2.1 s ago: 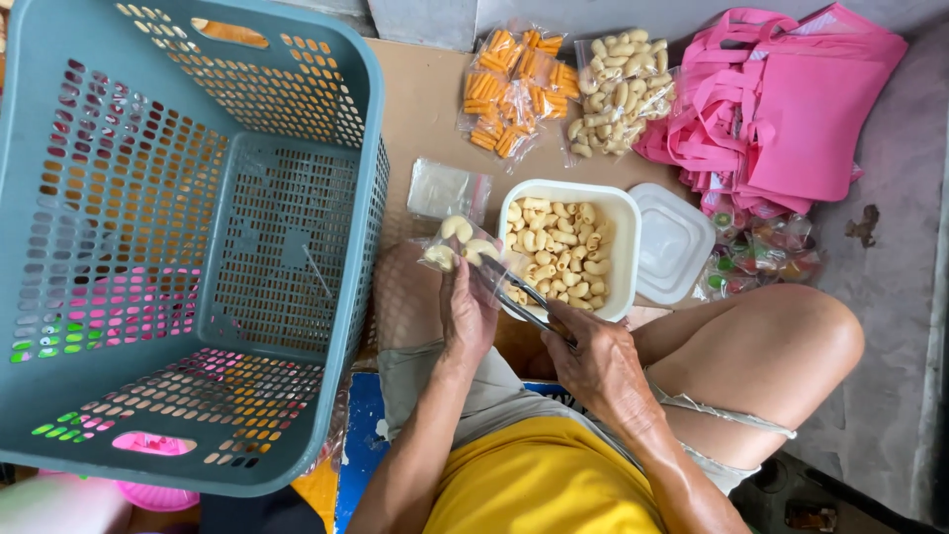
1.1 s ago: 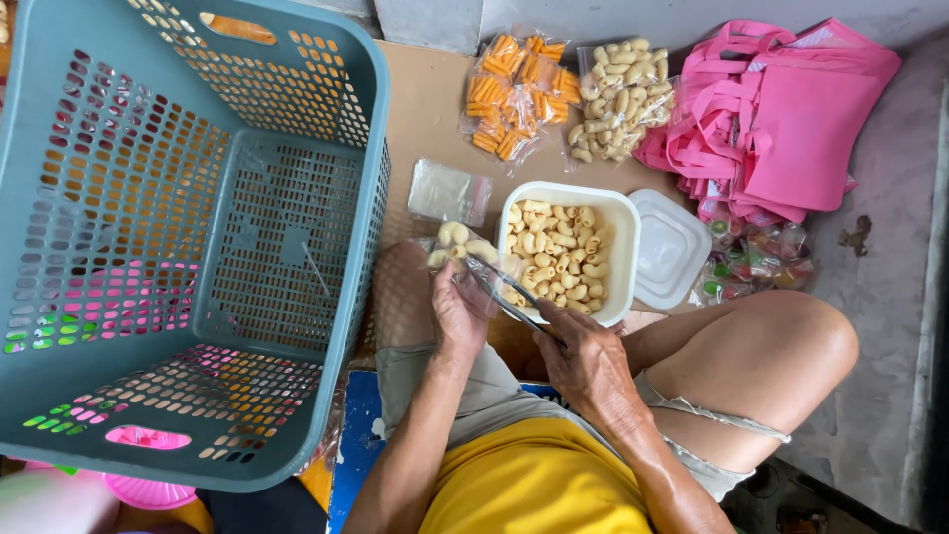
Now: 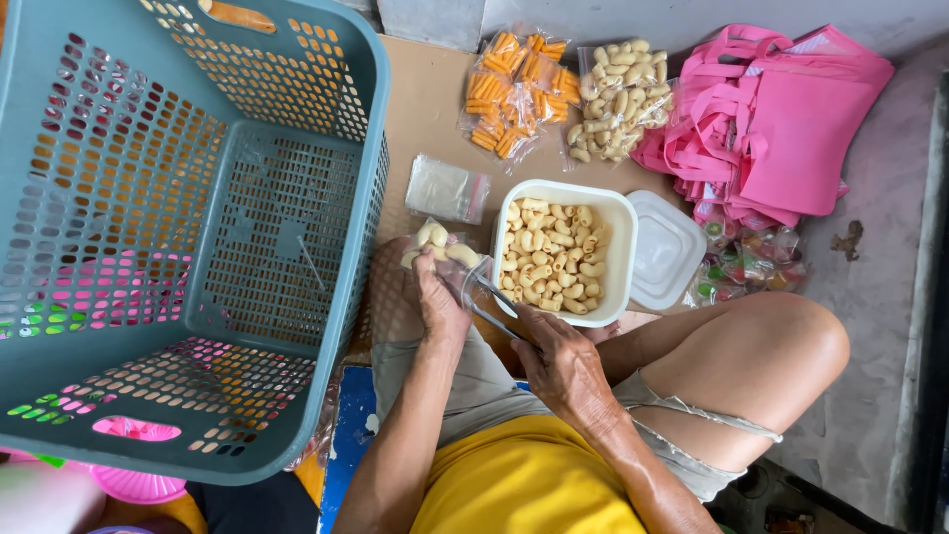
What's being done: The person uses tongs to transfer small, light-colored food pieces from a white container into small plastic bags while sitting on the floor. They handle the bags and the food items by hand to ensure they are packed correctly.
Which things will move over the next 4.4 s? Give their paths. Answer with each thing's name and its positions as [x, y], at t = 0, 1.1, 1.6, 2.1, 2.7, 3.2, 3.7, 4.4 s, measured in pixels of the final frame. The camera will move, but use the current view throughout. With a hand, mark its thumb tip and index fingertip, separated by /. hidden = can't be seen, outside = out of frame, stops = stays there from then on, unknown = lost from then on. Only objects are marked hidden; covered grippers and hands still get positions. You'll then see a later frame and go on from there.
metal tongs: [506, 310] [503, 299] [510, 305] [511, 302] [506, 302] [513, 290] [518, 297] [544, 306]
right hand: [514, 342]/[513, 301] [523, 332]/[525, 297] [522, 333]/[522, 298] [523, 331]/[525, 296] [524, 336]/[525, 293] [537, 325]/[533, 285] [547, 330]/[535, 297] [562, 351]/[564, 313]

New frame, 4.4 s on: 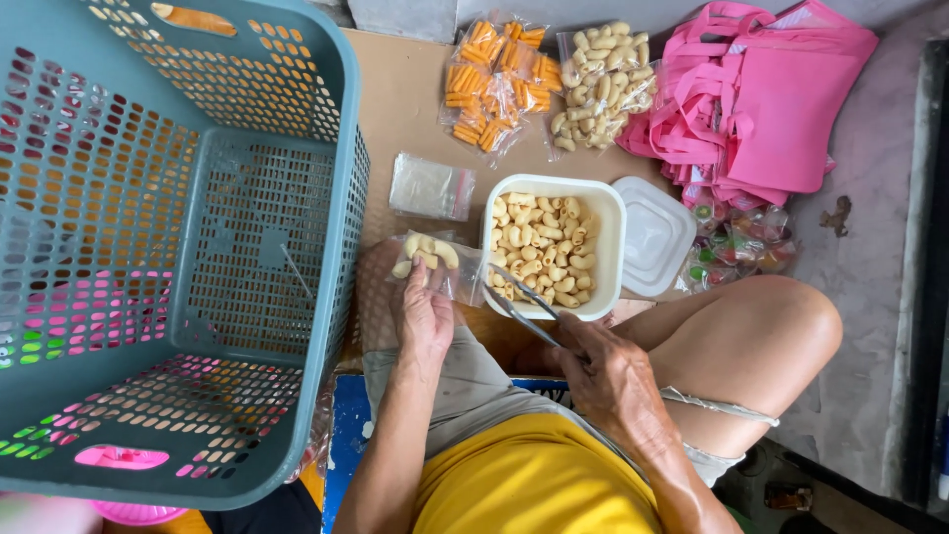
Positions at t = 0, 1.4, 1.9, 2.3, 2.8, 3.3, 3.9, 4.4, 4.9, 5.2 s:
metal tongs: [532, 309] [517, 312] [508, 307] [504, 307] [567, 281] [573, 280] [534, 311] [536, 302] [535, 307] [530, 314]
small clear zip bag of pale snacks: [437, 264] [457, 265] [456, 267] [449, 262] [434, 260] [433, 258] [444, 254] stops
left hand: [421, 254]/[418, 247] [442, 264]/[441, 254] [443, 261]/[442, 256] [440, 260]/[434, 256] [411, 256]/[409, 248] [407, 256]/[406, 249] [424, 251]/[425, 244] [427, 252]/[429, 245] stops
right hand: [553, 354]/[553, 315] [541, 342]/[535, 314] [527, 333]/[524, 304] [525, 333]/[523, 302] [576, 316]/[582, 284] [586, 313]/[589, 288] [566, 345]/[562, 318] [561, 345]/[563, 307] [556, 347]/[560, 307] [551, 346]/[550, 313]

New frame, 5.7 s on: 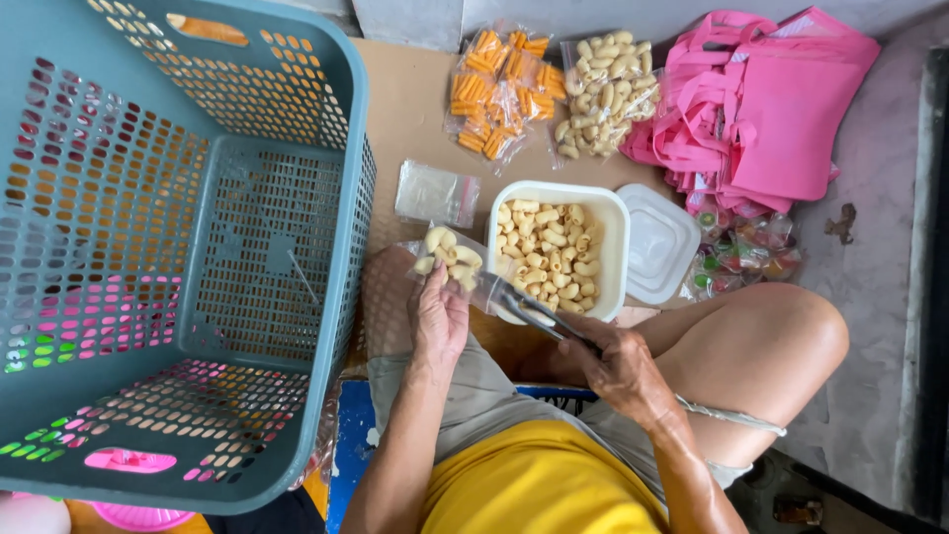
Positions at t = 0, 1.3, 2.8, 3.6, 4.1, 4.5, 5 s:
metal tongs: [541, 314] [518, 303] [583, 276] [523, 300] [517, 304] [520, 306] [524, 308]
left hand: [442, 258]/[438, 253] [459, 268]/[442, 260] [442, 262]/[425, 256] [443, 259]/[428, 250] [457, 262]/[432, 254] [456, 259]/[440, 257] [445, 260]/[431, 255]
right hand: [563, 347]/[558, 319] [538, 337]/[539, 301] [626, 305]/[612, 289] [545, 337]/[543, 300] [544, 338]/[533, 302] [546, 337]/[538, 304] [555, 341]/[549, 308]

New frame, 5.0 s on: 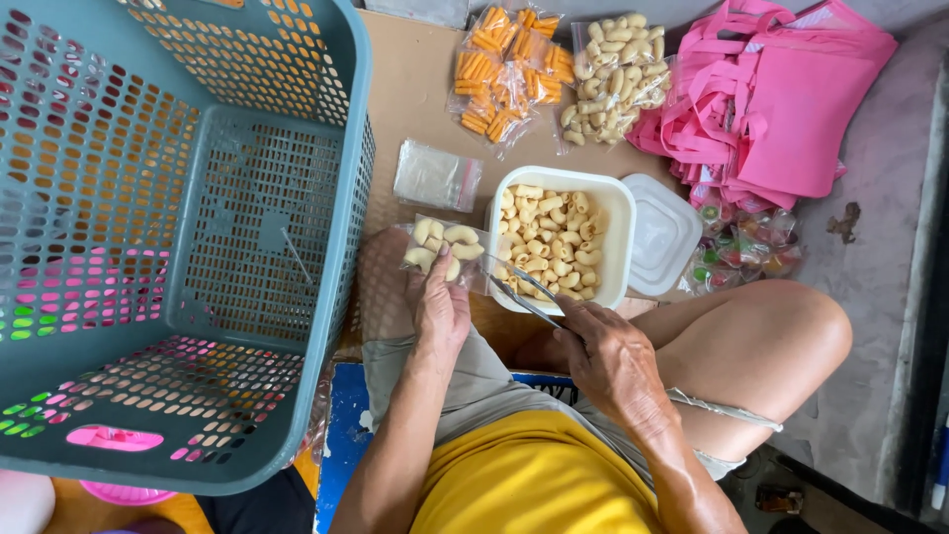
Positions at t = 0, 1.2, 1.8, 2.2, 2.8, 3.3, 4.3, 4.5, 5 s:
metal tongs: [529, 295] [581, 271] [549, 299] [548, 304] [546, 302] [602, 248] [561, 212] [566, 218] [544, 281]
small clear zip bag of pale snacks: [445, 251] [442, 246] [457, 252] [468, 254] [469, 249] [440, 246] [438, 247] [436, 246] [451, 249]
left hand: [448, 243]/[432, 237] [437, 238]/[426, 230] [453, 249]/[453, 239] [459, 252]/[460, 239] [472, 250]/[461, 234] [452, 247]/[424, 226] [447, 247]/[422, 232] [444, 245]/[419, 229] [464, 252]/[449, 235]
right hand: [560, 331]/[555, 297] [620, 306]/[613, 285] [611, 327]/[588, 301] [617, 326]/[577, 298] [590, 328]/[565, 301] [627, 281]/[627, 254] [597, 239]/[584, 230] [603, 246]/[594, 239] [602, 312]/[573, 287]

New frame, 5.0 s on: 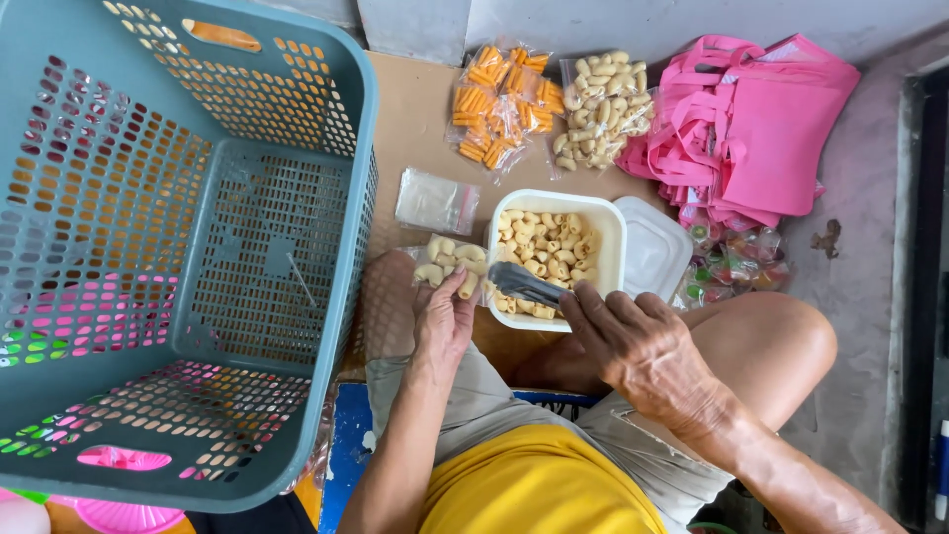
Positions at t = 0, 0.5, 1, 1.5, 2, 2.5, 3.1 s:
metal tongs: [540, 289] [548, 288] [553, 302] [556, 309] [597, 286] [561, 251] [553, 280]
left hand: [464, 269]/[449, 253] [465, 267]/[441, 249] [467, 270]/[440, 251] [464, 274]/[439, 250] [463, 267]/[429, 253] [452, 269]/[422, 256] [457, 273]/[430, 253]
right hand: [595, 316]/[568, 294] [612, 325]/[584, 290] [604, 332]/[584, 299] [593, 351]/[590, 316] [614, 320]/[616, 285] [582, 287]/[579, 261] [584, 294]/[588, 278]

